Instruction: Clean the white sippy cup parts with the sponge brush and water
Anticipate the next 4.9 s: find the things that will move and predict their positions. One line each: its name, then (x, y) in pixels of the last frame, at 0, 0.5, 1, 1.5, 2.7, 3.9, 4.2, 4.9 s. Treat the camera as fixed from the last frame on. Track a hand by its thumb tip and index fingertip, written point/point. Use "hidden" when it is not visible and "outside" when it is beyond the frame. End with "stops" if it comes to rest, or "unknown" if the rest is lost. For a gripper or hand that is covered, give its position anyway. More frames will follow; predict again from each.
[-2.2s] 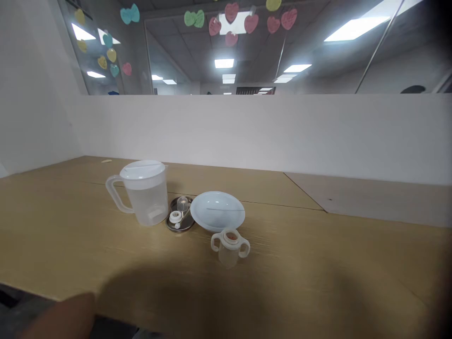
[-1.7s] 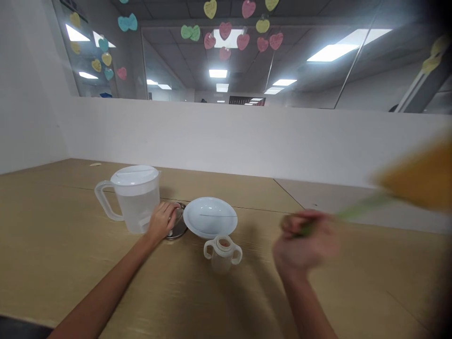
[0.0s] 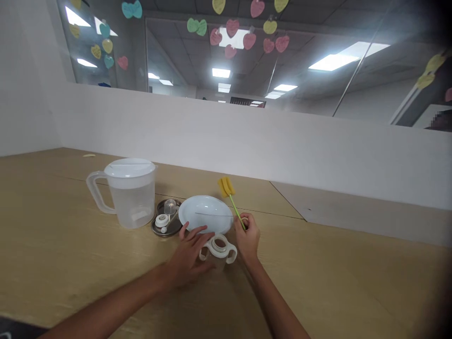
two-handled sippy cup body: (218, 251) (200, 226) (180, 201) (199, 197) (189, 192) (196, 252) (196, 249) (197, 247)
yellow sponge brush with green handle: (232, 201) (232, 187) (210, 191) (224, 195) (264, 178) (229, 212) (227, 213) (216, 198)
left hand: (214, 264)/(215, 234) (201, 236)/(195, 214) (188, 206)/(184, 189) (201, 204)/(205, 188) (184, 193)/(195, 188) (195, 260)/(205, 240) (195, 260)/(212, 234) (172, 215)/(174, 217)
right hand: (236, 216)/(237, 220) (240, 207)/(242, 211) (233, 200)/(240, 206) (233, 204)/(242, 209) (284, 178)/(286, 193) (242, 229)/(242, 230) (239, 223)/(239, 225) (233, 216)/(231, 218)

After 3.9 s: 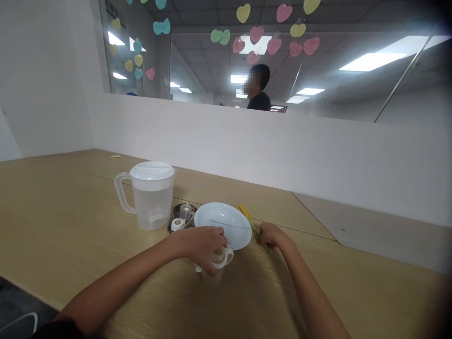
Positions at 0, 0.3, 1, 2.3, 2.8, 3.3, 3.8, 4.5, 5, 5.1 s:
yellow sponge brush with green handle: (254, 227) (251, 227) (244, 212) stops
thin wire straw brush: (230, 224) (230, 224) (230, 223) (249, 201) (229, 213) (228, 216) (236, 206) (263, 210) (260, 213) (260, 213)
clear straw insert with white weight: hidden hidden (182, 226) (210, 202) (216, 204) (223, 212) (227, 209) (224, 206) stops
left hand: (213, 274)/(224, 253) (213, 274)/(231, 248) (188, 221)/(190, 223) (207, 200)/(211, 203) (216, 204)/(219, 208) (224, 211)/(226, 217) (226, 213)/(227, 215) (222, 207)/(225, 208) stops
right hand: (263, 245)/(263, 246) (259, 238)/(259, 240) (254, 229)/(251, 231) (284, 206)/(267, 206) (253, 234)/(239, 229) (235, 217)/(227, 219) (249, 198)/(241, 205) (301, 197)/(279, 205) (287, 205)/(269, 209) (286, 205)/(269, 208)

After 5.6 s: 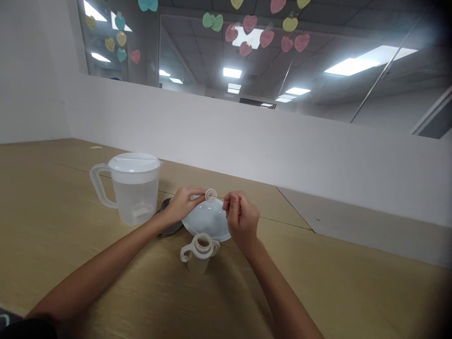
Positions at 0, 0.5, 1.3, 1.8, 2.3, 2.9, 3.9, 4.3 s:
thin wire straw brush: (220, 199) (225, 194) (243, 186) (220, 205) (219, 214) hidden (202, 217) (202, 217)
clear straw insert with white weight: (210, 196) (216, 195) (210, 206) (207, 220) (211, 212) (218, 198) (219, 215) (204, 243)
white screw lid with spout: (161, 218) (161, 218) (161, 218) (161, 218) (161, 218) hidden (163, 219) (185, 216)
left hand: (210, 195)/(214, 196) (212, 199)/(216, 200) (206, 205)/(209, 206) (204, 219)/(207, 223) unknown
right hand: (232, 196)/(223, 204) (238, 187)/(227, 195) (272, 176)/(262, 183) (234, 200)/(232, 209) (234, 208)/(240, 213) (211, 199)/(215, 189) (214, 214)/(212, 208) (198, 230)/(200, 214)

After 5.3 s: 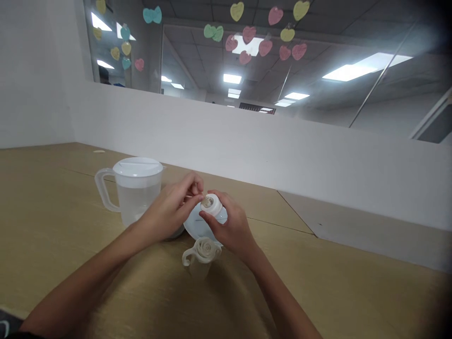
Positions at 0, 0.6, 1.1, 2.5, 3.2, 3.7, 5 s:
white screw lid with spout: (210, 205) (219, 216) (205, 243) (204, 245) (205, 246) (205, 247) (199, 237)
left hand: (202, 194)/(199, 194) (199, 233)/(202, 214) (205, 265)/(205, 235) (206, 264)/(205, 234) (205, 265)/(204, 233) (205, 265)/(204, 235) (207, 268)/(205, 227)
right hand: (201, 209)/(205, 195) (211, 222)/(211, 210) (214, 250)/(202, 239) (217, 249)/(197, 239) (201, 227)/(215, 236) (205, 228)/(205, 231) (198, 238)/(204, 239)

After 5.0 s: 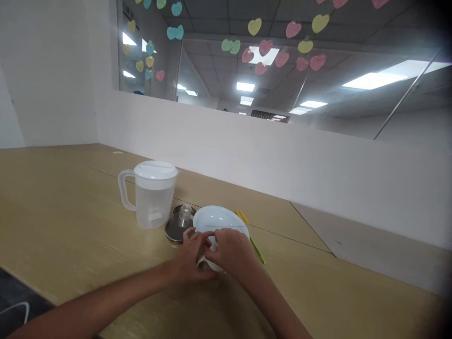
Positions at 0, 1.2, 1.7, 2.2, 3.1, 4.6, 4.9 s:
white screw lid with spout: (211, 245) (216, 260) (215, 261) (213, 259) stops
clear dome cap: (185, 215) (202, 221) (220, 243) (219, 247) (217, 249) (219, 247) (220, 246)
left hand: (216, 278)/(216, 235) (199, 234)/(199, 222) (215, 273)/(212, 229) (212, 271)/(215, 238) (213, 272)/(213, 247) (215, 271)/(215, 248) (215, 270)/(214, 250)
right hand: (209, 246)/(215, 247) (203, 239)/(209, 214) (218, 253)/(208, 228) (222, 258)/(209, 242) (219, 264)/(211, 243) (220, 259)/(211, 235) (221, 259)/(213, 238)

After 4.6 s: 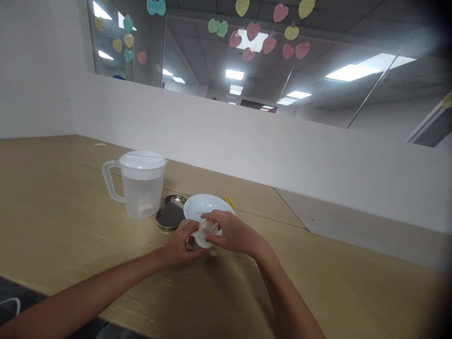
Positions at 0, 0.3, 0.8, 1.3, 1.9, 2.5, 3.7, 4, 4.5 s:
clear straw insert with white weight: hidden hidden hidden hidden hidden hidden (231, 201) (223, 208) hidden
white screw lid with spout: (204, 238) (204, 238) (205, 238) (206, 238) (206, 235) (205, 235) (236, 194) (225, 200) (207, 211)
clear dome cap: (208, 228) (210, 227) (209, 227) (212, 224) (218, 220) hidden (220, 219) (220, 219) hidden
left hand: (205, 249)/(205, 230) (205, 248)/(205, 232) (205, 250)/(205, 232) (204, 251)/(206, 231) (205, 250)/(208, 230) (203, 250)/(207, 230) (204, 251)/(205, 216) (194, 227)/(202, 218) (196, 226)/(205, 221)
right hand: (209, 238)/(201, 218) (210, 238)/(203, 220) (208, 237)/(201, 216) (208, 230)/(204, 214) (213, 221)/(213, 218) (205, 242)/(203, 233) (249, 187)/(246, 184) (231, 196)/(226, 194) (213, 202)/(213, 204)

